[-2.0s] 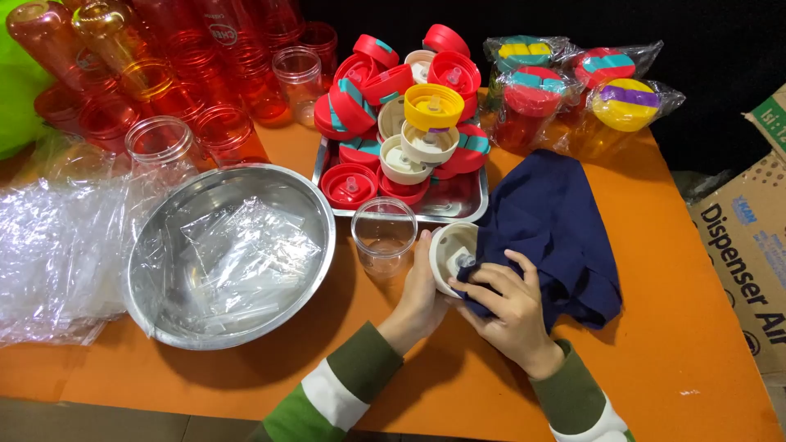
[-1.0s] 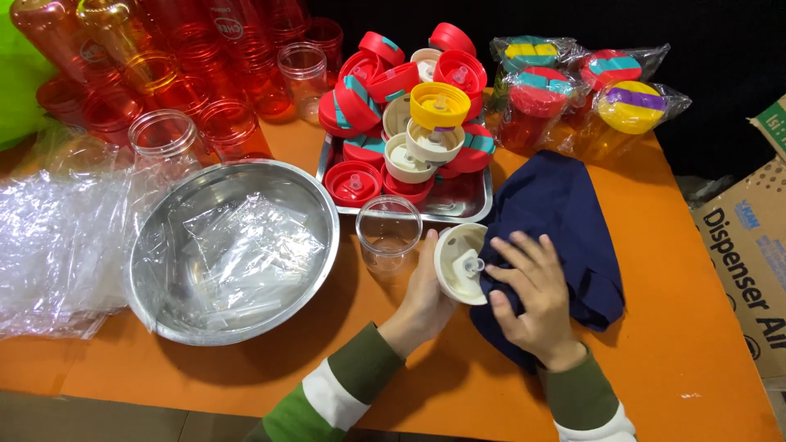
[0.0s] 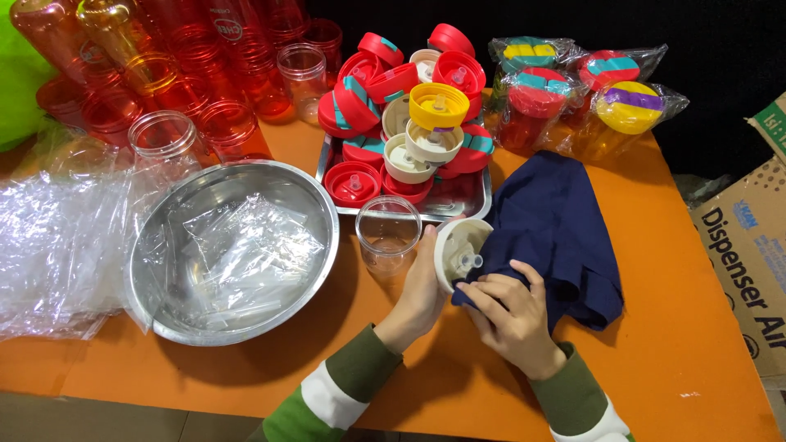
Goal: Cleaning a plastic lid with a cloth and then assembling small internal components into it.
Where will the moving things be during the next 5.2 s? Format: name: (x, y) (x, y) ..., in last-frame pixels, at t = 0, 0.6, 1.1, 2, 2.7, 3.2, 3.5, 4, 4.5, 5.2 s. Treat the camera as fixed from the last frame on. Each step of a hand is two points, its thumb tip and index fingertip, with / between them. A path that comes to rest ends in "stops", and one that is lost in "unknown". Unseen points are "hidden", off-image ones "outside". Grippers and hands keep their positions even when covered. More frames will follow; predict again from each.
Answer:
white plastic lid with grey strip: (462, 254) (478, 253) (477, 259) (480, 252) (484, 266) (478, 267) (473, 261) (478, 268) stops
left hand: (429, 227)/(469, 216) (454, 240)/(465, 209) (455, 240)/(468, 215) (450, 239)/(463, 220) (460, 245)/(475, 230) (459, 243)/(474, 232) (450, 238)/(465, 227) (455, 244)/(467, 227) stops
right hand: (469, 295)/(461, 285) (476, 298)/(488, 269) (491, 289)/(496, 276) (475, 317)/(461, 288) (485, 306)/(494, 297) (472, 318)/(491, 301) (471, 305)/(486, 295) (522, 273)/(523, 274) (502, 288)/(492, 285) (508, 265)/(517, 270)

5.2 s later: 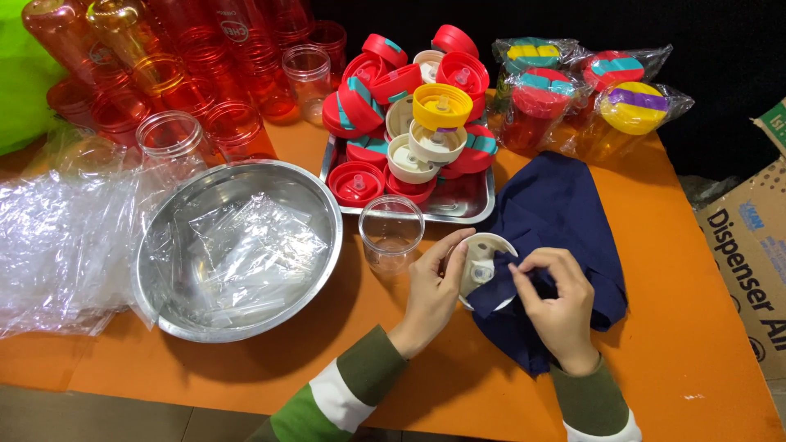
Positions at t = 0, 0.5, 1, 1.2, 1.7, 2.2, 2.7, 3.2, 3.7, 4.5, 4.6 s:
white plastic lid with grey strip: (486, 268) (475, 254) (478, 261) (478, 262) (478, 262) (479, 265) (475, 270) (497, 249) (499, 265) stops
right hand: (512, 265)/(520, 270) (473, 311)/(473, 291) (478, 318)/(485, 297) (485, 320)/(488, 295) (492, 313)/(482, 284) (493, 315)/(483, 288) (492, 297)/(486, 292) (491, 286)/(486, 276) (484, 302)/(469, 286) (483, 303)/(488, 291) (479, 300)/(494, 290)

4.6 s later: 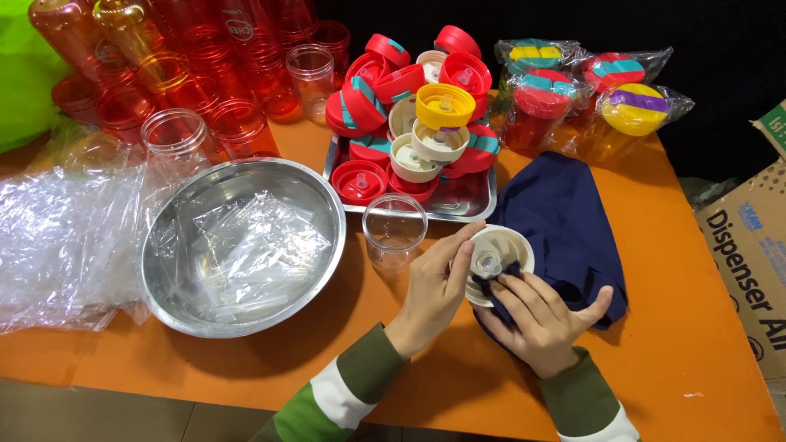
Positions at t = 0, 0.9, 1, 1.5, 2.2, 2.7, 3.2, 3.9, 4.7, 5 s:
white plastic lid with grey strip: (499, 260) (491, 242) (489, 243) (490, 260) (486, 247) (493, 254) (488, 252) (498, 250) (503, 270) (497, 263)
left hand: (469, 244)/(483, 224) (461, 242)/(466, 220) (458, 243)/(464, 220) (455, 246)/(467, 230) (463, 249)/(461, 221) (467, 250)/(472, 228) (460, 247)/(464, 224) (472, 266)/(473, 224) (481, 263)/(486, 234) (470, 253)/(476, 228)
right hand: (480, 297)/(494, 287) (495, 276)/(497, 265) (504, 282)/(484, 263) (475, 292)/(492, 282) (492, 285)/(492, 271) (480, 292)/(491, 281) (491, 297)/(483, 280) (498, 293)/(496, 281) (534, 274)/(523, 275) (499, 287)/(504, 282)

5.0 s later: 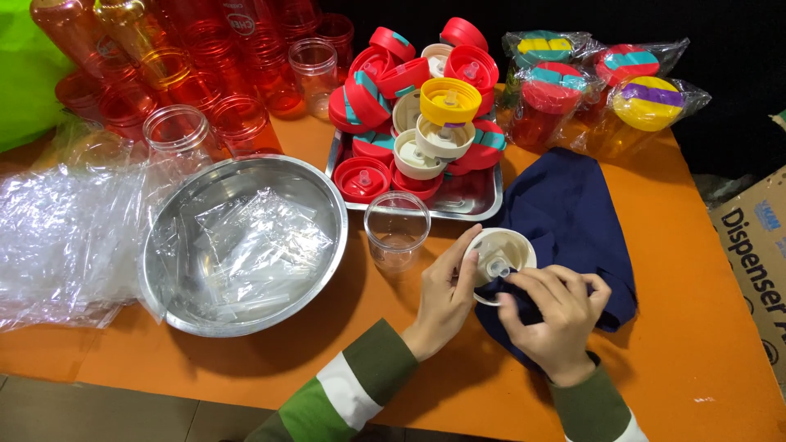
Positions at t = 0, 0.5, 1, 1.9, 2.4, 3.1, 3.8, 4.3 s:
white plastic lid with grey strip: (501, 263) (508, 270) (493, 258) (501, 278) (497, 275) (504, 303) (503, 290) (495, 277)
left hand: (474, 253)/(480, 227) (485, 263)/(489, 234) (466, 248)/(472, 224) (481, 258)/(492, 238) (477, 256)/(489, 237) (496, 269)/(513, 264) (482, 263)/(498, 252) (471, 256)/(483, 240)
right hand: (503, 287)/(509, 282) (532, 267)/(525, 253) (503, 279)/(505, 268) (517, 273)/(514, 270) (513, 279)/(514, 278) (509, 283)/(505, 276) (496, 316)/(480, 288) (482, 293)/(500, 266)

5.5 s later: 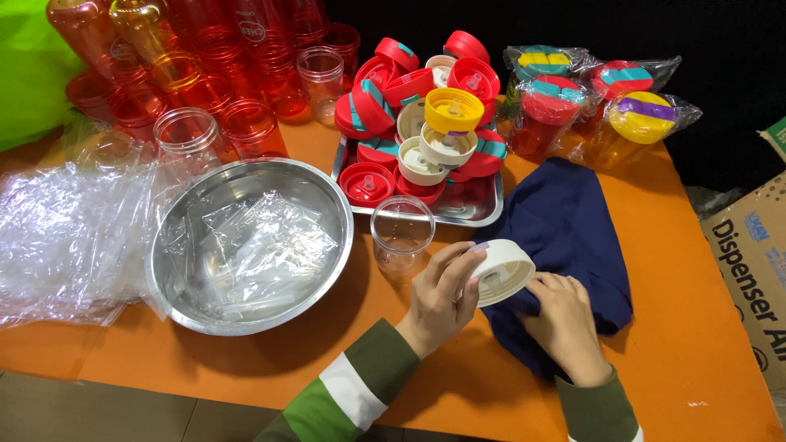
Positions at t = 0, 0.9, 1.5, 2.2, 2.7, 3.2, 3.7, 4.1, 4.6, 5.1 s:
white plastic lid with grey strip: (500, 271) (498, 272) (499, 273) (513, 235) (492, 238) (467, 254) (462, 255) stops
clear plastic bag: (257, 247) (257, 247) (257, 247) (257, 247) (257, 247) (257, 247) (257, 247) (257, 247) (249, 248) (192, 160)
left hand: (472, 276)/(477, 253) (472, 276)/(480, 248) (468, 281)/(477, 251) (428, 242)/(395, 210) (427, 248)/(391, 202) (433, 250)/(396, 206) (337, 251)/(314, 229) (241, 230)/(217, 205) (188, 233)/(198, 204) (160, 233)/(157, 217)
right hand: (524, 317)/(518, 282) (533, 234)/(534, 220) (552, 238)/(490, 232) (555, 214)/(509, 219) (484, 249)/(494, 222) (449, 278)/(470, 229) (435, 260)/(442, 238) (304, 262)/(314, 234) (305, 257)/(309, 225) (319, 183)/(315, 144)

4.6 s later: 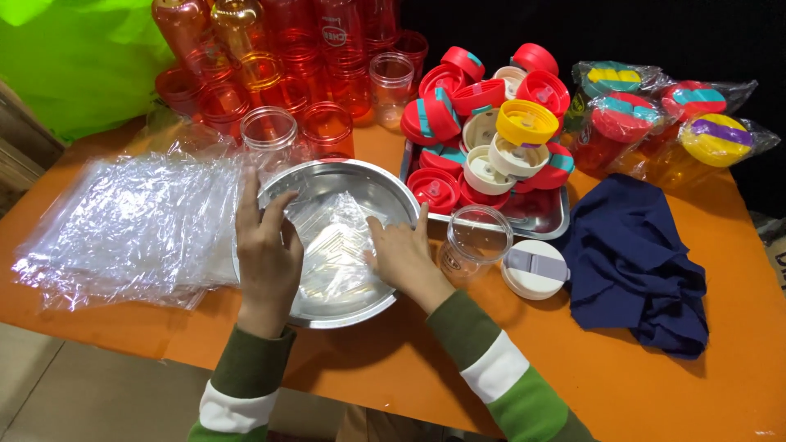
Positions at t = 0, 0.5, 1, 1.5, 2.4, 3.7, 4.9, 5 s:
navy blue cloth: (635, 263) (635, 263) (635, 263) (635, 263) (635, 263) (635, 263) (651, 270) (656, 268)
clear plastic bag: (332, 239) (327, 154) (329, 142) (338, 158) (229, 160) (233, 166) stops
short clear plastic straw: hidden hidden hidden hidden hidden (485, 238) (555, 256) (567, 259)
left hand: (278, 219)/(293, 193) (268, 218)/(274, 203) (258, 215)/(236, 203) (281, 209)/(277, 191) (207, 217)/(196, 185) (468, 250)/(477, 232) (549, 275)/(554, 260) (563, 282)/(565, 262)
right hand: (368, 253)/(373, 222) (410, 184)/(414, 147) (425, 187)/(430, 161) (409, 193)/(413, 172) (379, 246)/(382, 219) (577, 245)/(576, 223) (661, 273)/(664, 277) (625, 284)/(630, 286)

